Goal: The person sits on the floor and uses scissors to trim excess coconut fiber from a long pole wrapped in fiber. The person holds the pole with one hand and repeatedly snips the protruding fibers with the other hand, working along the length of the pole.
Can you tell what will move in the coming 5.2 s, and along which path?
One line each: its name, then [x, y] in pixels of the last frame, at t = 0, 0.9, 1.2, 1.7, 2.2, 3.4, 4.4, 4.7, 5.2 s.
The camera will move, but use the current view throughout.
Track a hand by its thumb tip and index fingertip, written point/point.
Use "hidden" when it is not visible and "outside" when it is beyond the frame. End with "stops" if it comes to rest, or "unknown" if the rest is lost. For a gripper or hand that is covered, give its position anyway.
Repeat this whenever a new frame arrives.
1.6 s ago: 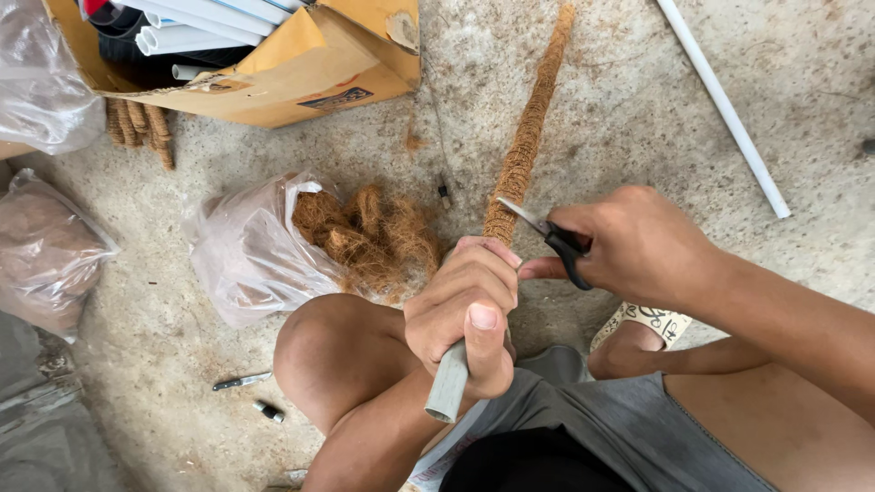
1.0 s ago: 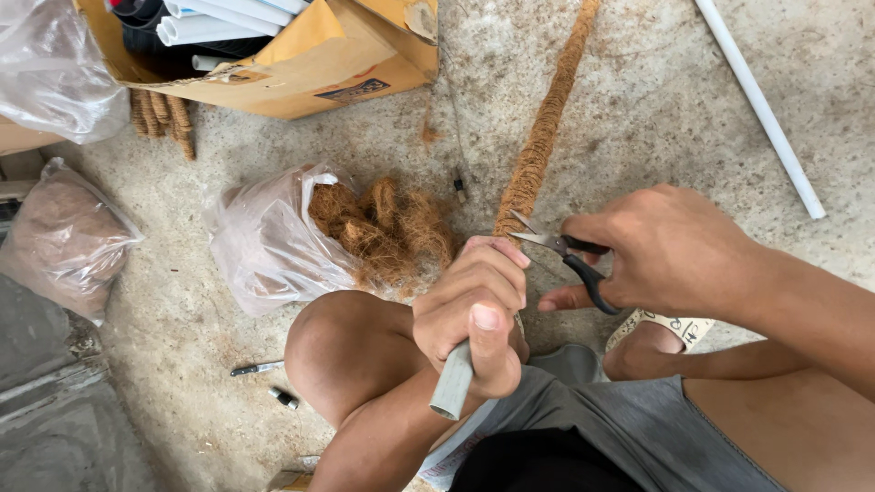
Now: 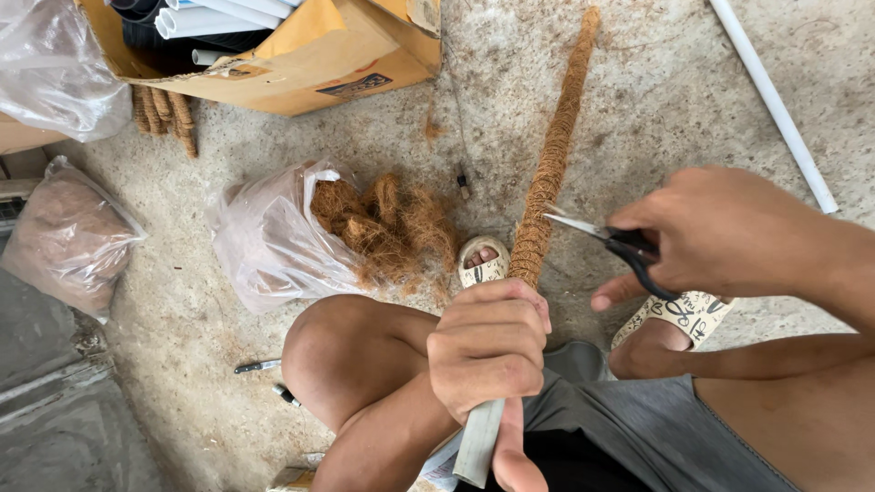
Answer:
pole wrapped in coconut fiber: [536, 230] [542, 241] [532, 242] [536, 242] [535, 239] [536, 248] [479, 240] [495, 236] [522, 244]
black-handled scissors: [608, 236] [589, 248] [586, 259] [607, 266] [577, 273] [591, 242] [538, 224] [554, 219] [579, 221]
left hand: [535, 481]/[523, 384] [563, 460]/[536, 392] [529, 469]/[510, 403] [525, 441]/[521, 418] [531, 461]/[520, 421] outside/[513, 436] [396, 365]/[427, 375] [429, 385]/[447, 387] [510, 451]/[480, 416]
right hand: [610, 309]/[686, 276] [589, 301]/[657, 273] [590, 331]/[663, 290] [607, 345]/[685, 301] [634, 311]/[661, 292] [602, 321]/[661, 277] [538, 303]/[615, 253] [556, 284]/[621, 241] [593, 279]/[660, 240]

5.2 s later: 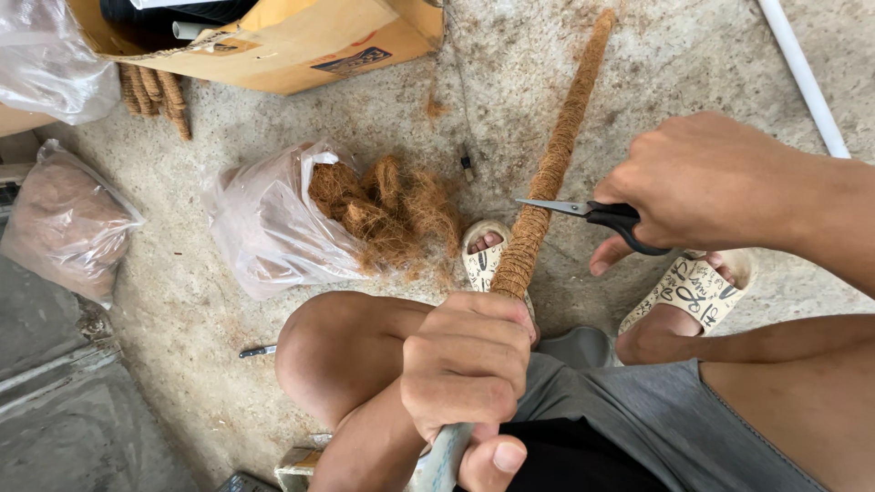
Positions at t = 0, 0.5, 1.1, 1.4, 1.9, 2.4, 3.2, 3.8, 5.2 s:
pole wrapped in coconut fiber: [529, 232] [544, 236] [559, 240] [550, 241] [561, 247] [565, 249] [578, 250] [566, 249] [566, 243]
black-handled scissors: [589, 210] [608, 213] [613, 215] [625, 223] [622, 241] [632, 233] [629, 224] [626, 243] [618, 266]
left hand: [512, 449]/[482, 412] [544, 476]/[502, 420] outside/[524, 426] [558, 481]/[505, 420] [589, 490]/[536, 429] outside/[543, 432] outside/[572, 442] outside/[558, 444] [602, 482]/[538, 426]
right hand: [602, 271]/[674, 231] [623, 278]/[698, 235] [638, 269]/[699, 233] [657, 297]/[727, 251] [697, 261]/[714, 260] [668, 304]/[734, 259] [667, 277]/[709, 240] [672, 304]/[729, 265] [673, 300]/[702, 275]

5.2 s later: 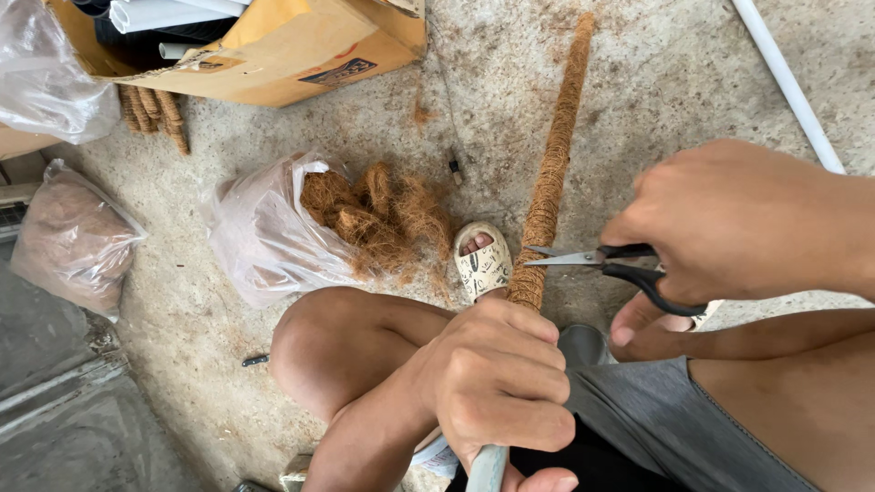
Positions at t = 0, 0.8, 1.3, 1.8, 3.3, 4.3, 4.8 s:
pole wrapped in coconut fiber: [537, 239] [509, 238] [484, 241] [535, 242] [530, 240] stops
black-handled scissors: [600, 258] [572, 241] [553, 238] [589, 180] [606, 220] [586, 210] [608, 199]
left hand: [580, 474]/[519, 422] [511, 440]/[475, 406] [445, 404]/[459, 365] [577, 486]/[528, 417] [558, 375]/[508, 380] [545, 360]/[506, 374] [560, 371]/[518, 382]
right hand: [656, 289]/[682, 263] [589, 305]/[656, 258] [560, 310]/[632, 263] [543, 238]/[594, 253] [620, 288]/[683, 249] [591, 280]/[661, 253] [620, 267]/[685, 230]

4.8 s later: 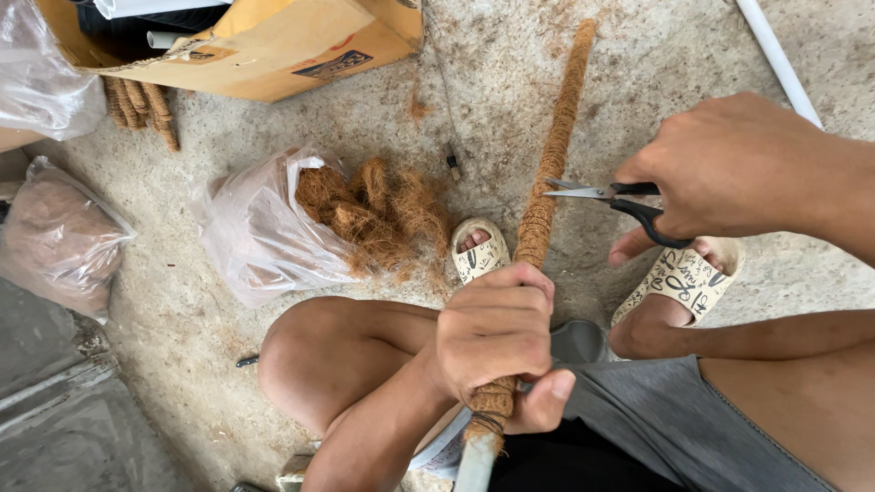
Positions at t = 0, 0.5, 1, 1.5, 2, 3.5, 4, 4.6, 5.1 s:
pole wrapped in coconut fiber: [533, 232] [550, 238] [476, 221] [471, 227] [462, 230] [518, 244] [527, 245] [511, 241] [443, 208]
black-handled scissors: [610, 194] [606, 206] [550, 208] [544, 203] [541, 210] [598, 211] [596, 222] [575, 218] [530, 204]
left hand: [565, 365]/[523, 377] [588, 394]/[548, 390] [439, 363]/[423, 310] [428, 347]/[423, 314] [421, 333]/[418, 307] [549, 414]/[490, 384] [563, 425]/[504, 394] [529, 399]/[483, 374] [321, 403]/[380, 274]
right hand: [622, 263]/[686, 225] [630, 256]/[680, 215] [538, 283]/[608, 238] [534, 270]/[608, 237] [528, 266]/[595, 238] [616, 279]/[681, 245] [635, 238]/[671, 243] [585, 283]/[654, 253] [511, 276]/[601, 244]

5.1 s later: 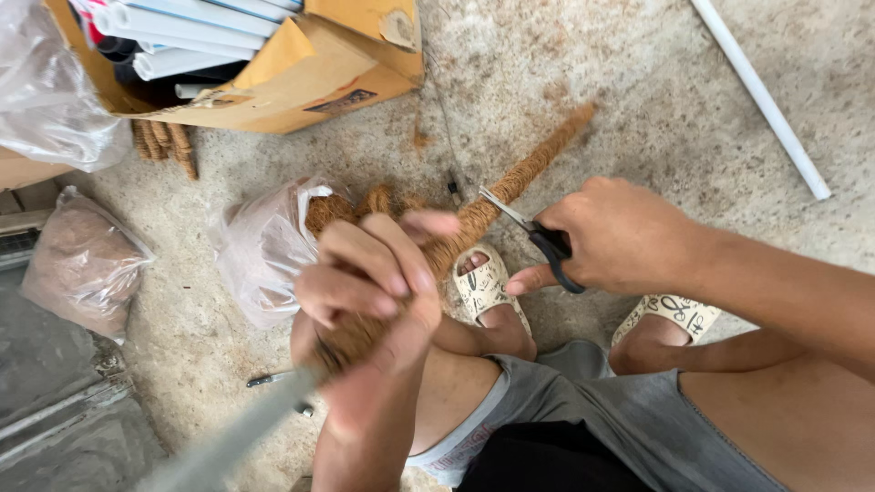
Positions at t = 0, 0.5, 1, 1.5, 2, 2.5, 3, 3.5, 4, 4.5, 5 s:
pole wrapped in coconut fiber: [451, 243] [451, 170] [467, 174] [492, 160] [495, 150] [497, 148] [494, 163] [502, 159] [513, 170] [512, 169] [516, 186]
black-handled scissors: [535, 230] [528, 195] [535, 194] [553, 202] [558, 199] [563, 200] [564, 209] [572, 207] [564, 212] [570, 220] [576, 219]
left hand: [338, 424]/[393, 303] [268, 266]/[378, 207] [293, 286]/[401, 218] [340, 267]/[432, 201] [334, 295]/[437, 216] [340, 306]/[442, 222] [287, 352]/[424, 221] [300, 320]/[424, 219] [332, 331]/[441, 244] [313, 325]/[439, 254] [302, 335]/[458, 277]
right hand: [516, 298]/[602, 269] [491, 254]/[585, 237] [504, 258]/[594, 234] [504, 272]/[596, 253] [518, 260]/[604, 252] [525, 259]/[606, 244] [549, 278]/[626, 259] [560, 284]/[641, 259] [548, 274]/[622, 254] [556, 292]/[644, 270] [569, 295]/[654, 265]

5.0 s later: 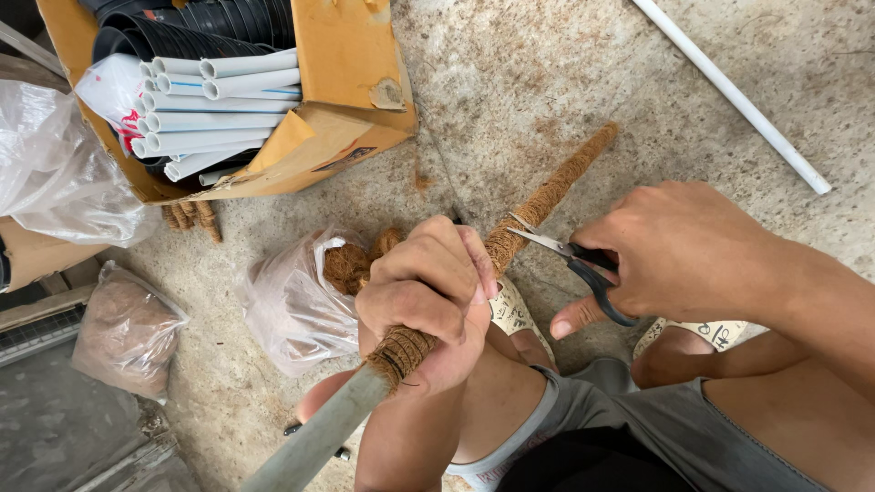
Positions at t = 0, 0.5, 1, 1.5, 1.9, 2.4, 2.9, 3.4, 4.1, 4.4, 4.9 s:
pole wrapped in coconut fiber: [499, 250] [505, 250] [508, 247] [523, 260] [522, 265] [517, 266] [500, 251] [499, 252] [469, 268] [473, 264] [474, 277]
black-handled scissors: [570, 253] [573, 252] [596, 239] [607, 241] [603, 242] [593, 239] [591, 231] [580, 246] [578, 255] [565, 253] [572, 248]
left hand: [319, 422]/[458, 339] [387, 398]/[467, 339] [367, 415]/[460, 351] [488, 407]/[483, 379] [481, 408]/[482, 384] [477, 407]/[475, 380] [383, 407]/[452, 348] [328, 406]/[451, 344] [334, 455]/[424, 319] [343, 450]/[426, 325] [363, 470]/[426, 340]
right hand: [573, 328]/[652, 290] [574, 320]/[652, 285] [582, 312]/[673, 280] [611, 314]/[692, 278] [605, 300]/[682, 274] [599, 298]/[676, 269] [578, 296]/[662, 269] [563, 300]/[644, 274] [551, 316]/[622, 290] [537, 312]/[599, 279] [552, 303]/[633, 283]

